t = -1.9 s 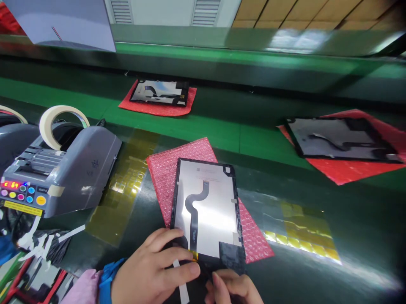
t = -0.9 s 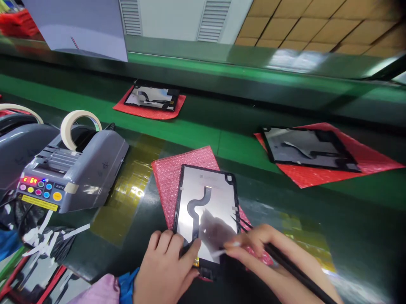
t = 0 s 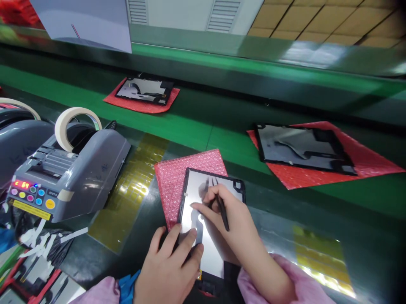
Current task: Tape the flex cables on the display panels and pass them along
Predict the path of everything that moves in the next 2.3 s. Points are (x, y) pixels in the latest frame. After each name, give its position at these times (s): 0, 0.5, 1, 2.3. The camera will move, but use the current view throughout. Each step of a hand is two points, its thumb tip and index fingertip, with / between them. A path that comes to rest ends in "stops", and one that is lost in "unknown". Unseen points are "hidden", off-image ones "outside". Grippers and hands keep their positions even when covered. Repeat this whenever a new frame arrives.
display panel with flex cable: (211, 228) (229, 204) (192, 92) (139, 85)
display panel with flex cable: (303, 149) (303, 149) (306, 126) (236, 233)
red bubble wrap bag: (198, 207) (211, 192) (181, 103) (132, 91)
red bubble wrap bag: (319, 156) (319, 156) (310, 139) (248, 249)
black tweezers: (221, 208) (335, 270) (340, 180) outside
left hand: (204, 264)/(201, 247) (208, 252)/(217, 215) (216, 115)/(207, 98) (212, 225)/(206, 210)
right hand: (195, 201)/(210, 204) (300, 255)/(310, 257) (350, 175)/(331, 179) outside/(370, 260)

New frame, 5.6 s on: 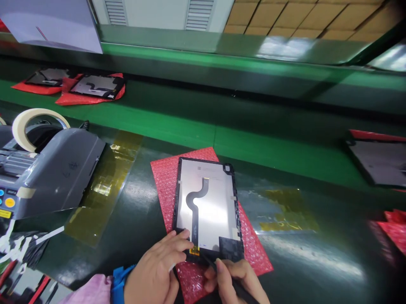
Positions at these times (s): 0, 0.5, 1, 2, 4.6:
display panel with flex cable: (207, 209) (206, 211) (203, 214) (199, 209) (119, 85)
display panel with flex cable: (382, 163) (382, 163) (382, 163) (382, 163) (211, 205)
black tweezers: hidden hidden (268, 255) (214, 203) (327, 223)
small white tape strip: (173, 265) (213, 302) (213, 255) (189, 201) hidden
left hand: (169, 266)/(188, 264) (203, 290)/(213, 286) (190, 286)/(217, 277) (174, 226)/(189, 216) (187, 198)/(190, 177)

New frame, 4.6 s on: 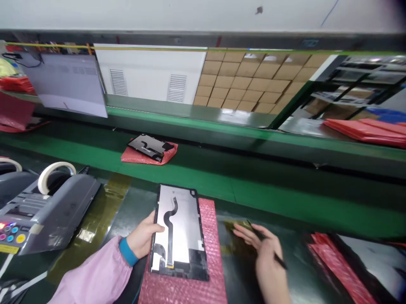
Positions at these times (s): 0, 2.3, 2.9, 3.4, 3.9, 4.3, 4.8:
display panel with flex cable: (178, 231) (170, 227) (175, 228) (178, 232) (171, 231) (162, 228) (166, 228)
black tweezers: (270, 249) hidden (209, 298) (200, 268) (192, 243) (187, 227) (189, 237)
small white tape strip: hidden (158, 262) (162, 267) outside (177, 262) (168, 229) (166, 226)
left hand: (168, 231)/(171, 212) (154, 278)/(167, 273) (154, 279)/(168, 279) outside (172, 286)/(185, 280) (151, 248)/(161, 247) (157, 250)/(168, 235)

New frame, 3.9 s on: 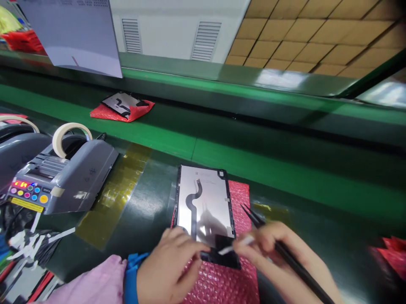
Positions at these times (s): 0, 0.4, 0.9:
black tweezers: (221, 225) (216, 207) (218, 217)
small white tape strip: (200, 240) (191, 206) (189, 203)
left hand: (197, 263)/(212, 260) (172, 222)/(182, 222) (176, 223)/(189, 211)

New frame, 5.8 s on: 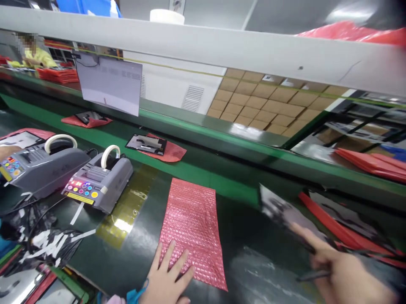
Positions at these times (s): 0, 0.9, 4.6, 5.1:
display panel with flex cable: (289, 218) (187, 222) (189, 214) (187, 216)
black tweezers: (315, 275) (234, 252) hidden (210, 224)
small white tape strip: hidden hidden (186, 272) (187, 226)
left hand: outside/(198, 270) (171, 255)/(185, 230) (181, 272)/(190, 273) unknown
right hand: (297, 253)/(283, 233) (221, 246)/(229, 251) unknown

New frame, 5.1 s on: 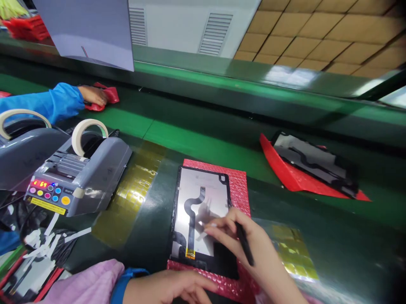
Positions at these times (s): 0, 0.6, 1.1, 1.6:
display panel with flex cable: (203, 220) (202, 216) (205, 219) (195, 135)
red bubble wrap bag: (214, 228) (214, 228) (219, 227) (217, 137)
black tweezers: (242, 236) (206, 201) (281, 264) hidden
small white tape strip: (202, 235) (187, 210) hidden hidden
right hand: (209, 229)/(237, 239) (184, 199)/(201, 204) (258, 245)/(269, 247) unknown

